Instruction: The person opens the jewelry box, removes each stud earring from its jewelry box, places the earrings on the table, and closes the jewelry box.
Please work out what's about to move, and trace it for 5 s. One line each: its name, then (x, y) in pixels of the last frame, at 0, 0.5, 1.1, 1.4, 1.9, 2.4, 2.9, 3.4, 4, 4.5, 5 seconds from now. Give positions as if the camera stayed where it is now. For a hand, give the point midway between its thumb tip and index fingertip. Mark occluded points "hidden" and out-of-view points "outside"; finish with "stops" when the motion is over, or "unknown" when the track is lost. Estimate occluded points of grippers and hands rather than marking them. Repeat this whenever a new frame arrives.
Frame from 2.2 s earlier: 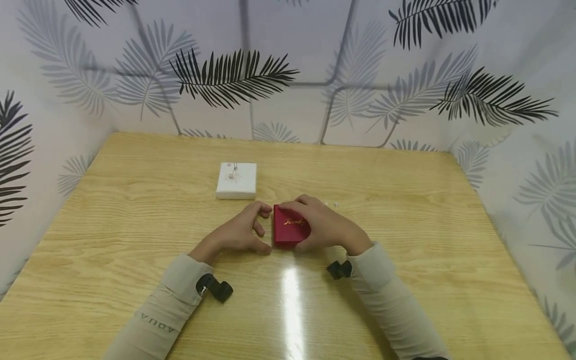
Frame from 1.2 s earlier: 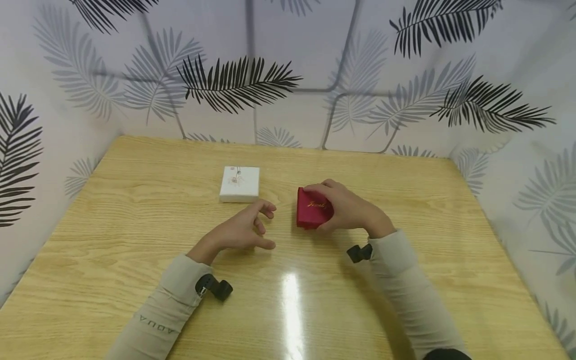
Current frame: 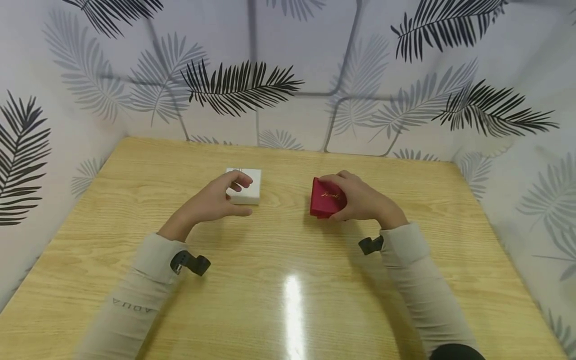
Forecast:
red jewelry box: (328, 198) (327, 196) (327, 189) (329, 184) (327, 184) (328, 185) stops
white jewelry box lid: (247, 184) (247, 184) (247, 184) (247, 184) (247, 184) (247, 184) (242, 184) (242, 184) (245, 188) (250, 196) (261, 212)
white jewelry box base with black insert: (245, 201) (245, 201) (245, 201) (245, 201) (245, 201) (245, 201) (242, 200) (242, 201) (245, 205) (250, 214) (260, 230)
left hand: (255, 196) (242, 179) (240, 181) (239, 180) (239, 182) (240, 183) (239, 183) (240, 184) (241, 189) (245, 197) (254, 208)
right hand: (323, 198) (324, 195) (324, 189) (325, 186) (324, 186) (324, 187) (325, 189) (325, 189) (322, 184) (318, 184) (310, 192)

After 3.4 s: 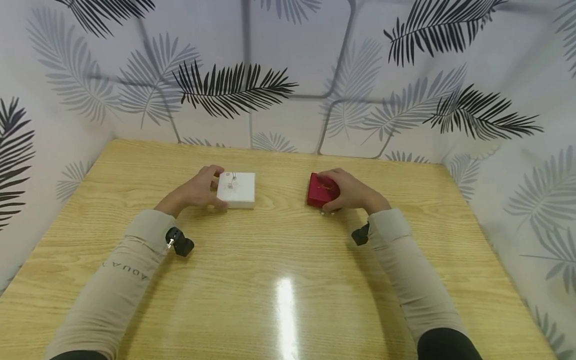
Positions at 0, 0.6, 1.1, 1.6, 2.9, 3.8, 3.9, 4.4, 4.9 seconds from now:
white jewelry box lid: (236, 187) (239, 190) (244, 199) (256, 214) (275, 234) (280, 237) stops
white jewelry box base with black insert: (236, 204) (239, 208) (244, 217) (255, 233) (272, 254) (278, 260) stops
left hand: (233, 186) (234, 191) (239, 199) (248, 211) (265, 229) (270, 234) stops
right hand: (319, 191) (317, 186) (313, 186) (305, 194) (286, 223) (282, 233) (281, 233) (279, 236) (277, 236)

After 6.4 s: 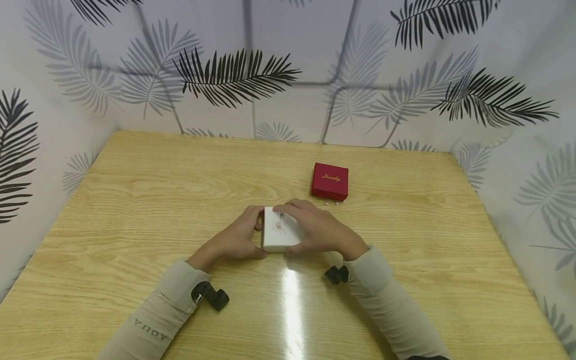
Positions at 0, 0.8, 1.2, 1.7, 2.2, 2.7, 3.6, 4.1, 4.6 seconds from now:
white jewelry box lid: (284, 227) (284, 226) (284, 224) (286, 220) (292, 211) (292, 202) (288, 183) (285, 173) (283, 174)
white jewelry box base with black insert: (281, 250) (281, 250) (282, 250) (284, 247) (286, 239) (287, 234) stops
right hand: (281, 226) (282, 225) (283, 224) (286, 220) (291, 212) (290, 203) (287, 185) (283, 176) (282, 176)

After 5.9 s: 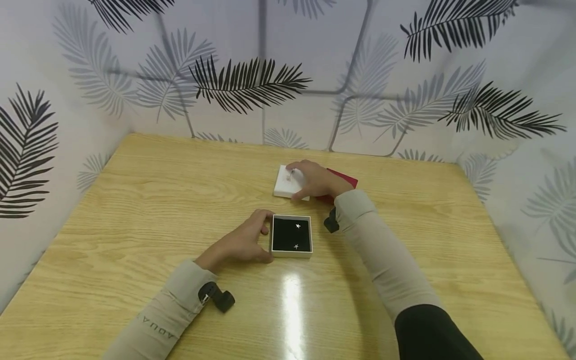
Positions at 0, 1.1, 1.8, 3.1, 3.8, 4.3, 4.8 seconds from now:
right hand: (291, 184) (293, 179) (293, 179) (300, 219) (300, 224) stops

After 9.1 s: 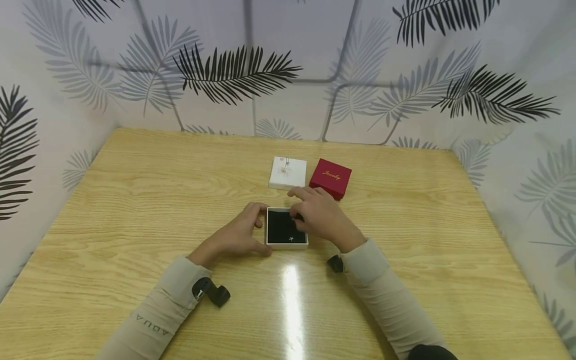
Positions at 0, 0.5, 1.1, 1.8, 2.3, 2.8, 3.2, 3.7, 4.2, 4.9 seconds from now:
small silver stud earring: hidden hidden hidden (294, 220) (300, 210) (300, 207) (299, 207) (302, 203) stops
right hand: (295, 216) (297, 216) (297, 218) (297, 218) (303, 210) (302, 207) (301, 208) (304, 204) (303, 204) (305, 199)

